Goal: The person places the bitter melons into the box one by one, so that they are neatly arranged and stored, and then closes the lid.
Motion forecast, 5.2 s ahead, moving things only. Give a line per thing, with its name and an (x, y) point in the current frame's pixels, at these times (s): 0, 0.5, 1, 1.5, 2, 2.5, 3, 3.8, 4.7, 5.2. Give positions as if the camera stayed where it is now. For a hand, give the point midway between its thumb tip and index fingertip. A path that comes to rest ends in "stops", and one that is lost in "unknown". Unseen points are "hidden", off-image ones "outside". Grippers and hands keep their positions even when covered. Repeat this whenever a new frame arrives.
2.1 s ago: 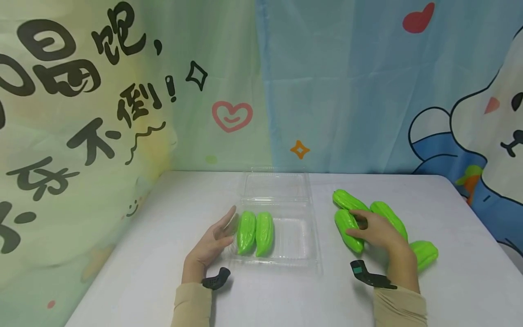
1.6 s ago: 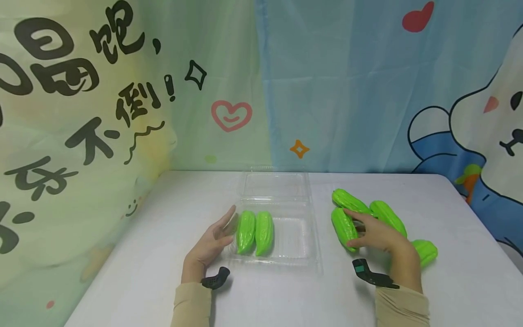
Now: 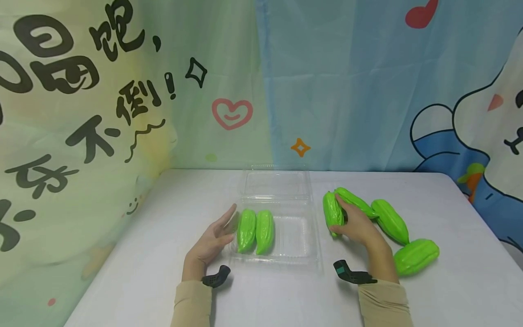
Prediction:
green bitter melon: (333, 214) (333, 213) (333, 211) (333, 205) (331, 201) (323, 201) (313, 203) (297, 211) (287, 222) (286, 225)

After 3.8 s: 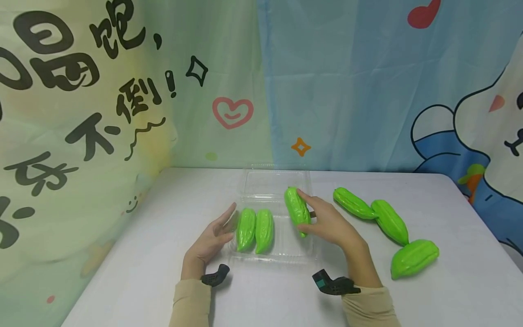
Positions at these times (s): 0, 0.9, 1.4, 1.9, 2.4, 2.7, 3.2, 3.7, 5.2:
green bitter melon: (297, 211) (287, 221) (286, 225) (285, 227) (284, 229) (284, 230) stops
right hand: (303, 207) (291, 217) (290, 219) (290, 222) (288, 224) stops

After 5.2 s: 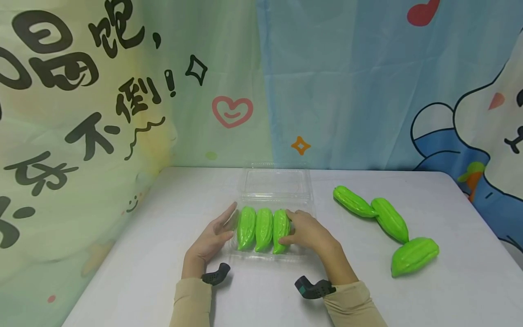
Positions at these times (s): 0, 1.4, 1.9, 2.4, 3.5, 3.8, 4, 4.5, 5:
right hand: (288, 225) (292, 222) (310, 201) (356, 194) stops

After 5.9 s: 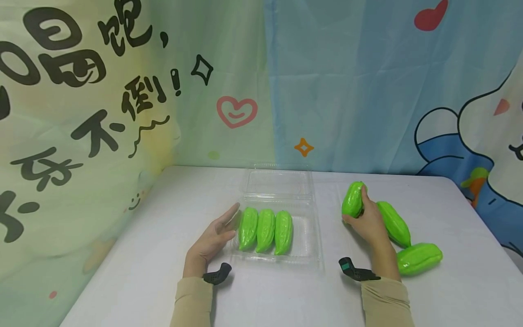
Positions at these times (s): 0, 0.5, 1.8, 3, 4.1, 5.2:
green bitter melon: (354, 200) (354, 198) (330, 192) (323, 201) (307, 216) (300, 231)

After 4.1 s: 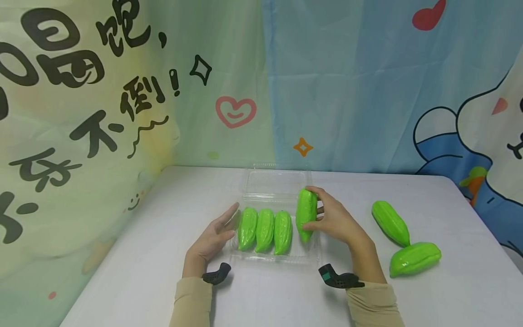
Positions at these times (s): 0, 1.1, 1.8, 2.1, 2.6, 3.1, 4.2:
green bitter melon: (306, 215) (300, 231) stops
right hand: (309, 206) (301, 212) (304, 211) (305, 212) (304, 215) (315, 206) (384, 206)

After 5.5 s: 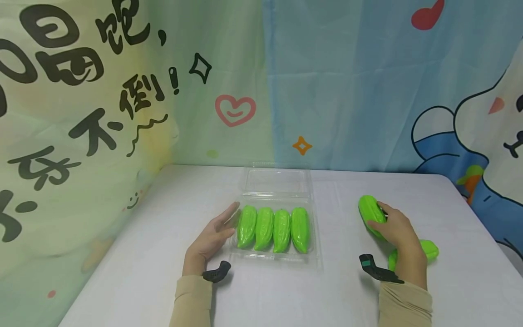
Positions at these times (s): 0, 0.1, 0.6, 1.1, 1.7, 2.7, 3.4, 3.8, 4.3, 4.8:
green bitter melon: (374, 217) (373, 217) (371, 216) (372, 216) (370, 214) (363, 203) (360, 199) (355, 197) (348, 196) (338, 195)
right hand: (376, 210) (375, 210) (375, 211) (376, 213) (375, 211) (367, 203) (364, 199) (359, 198) (353, 197) (345, 196)

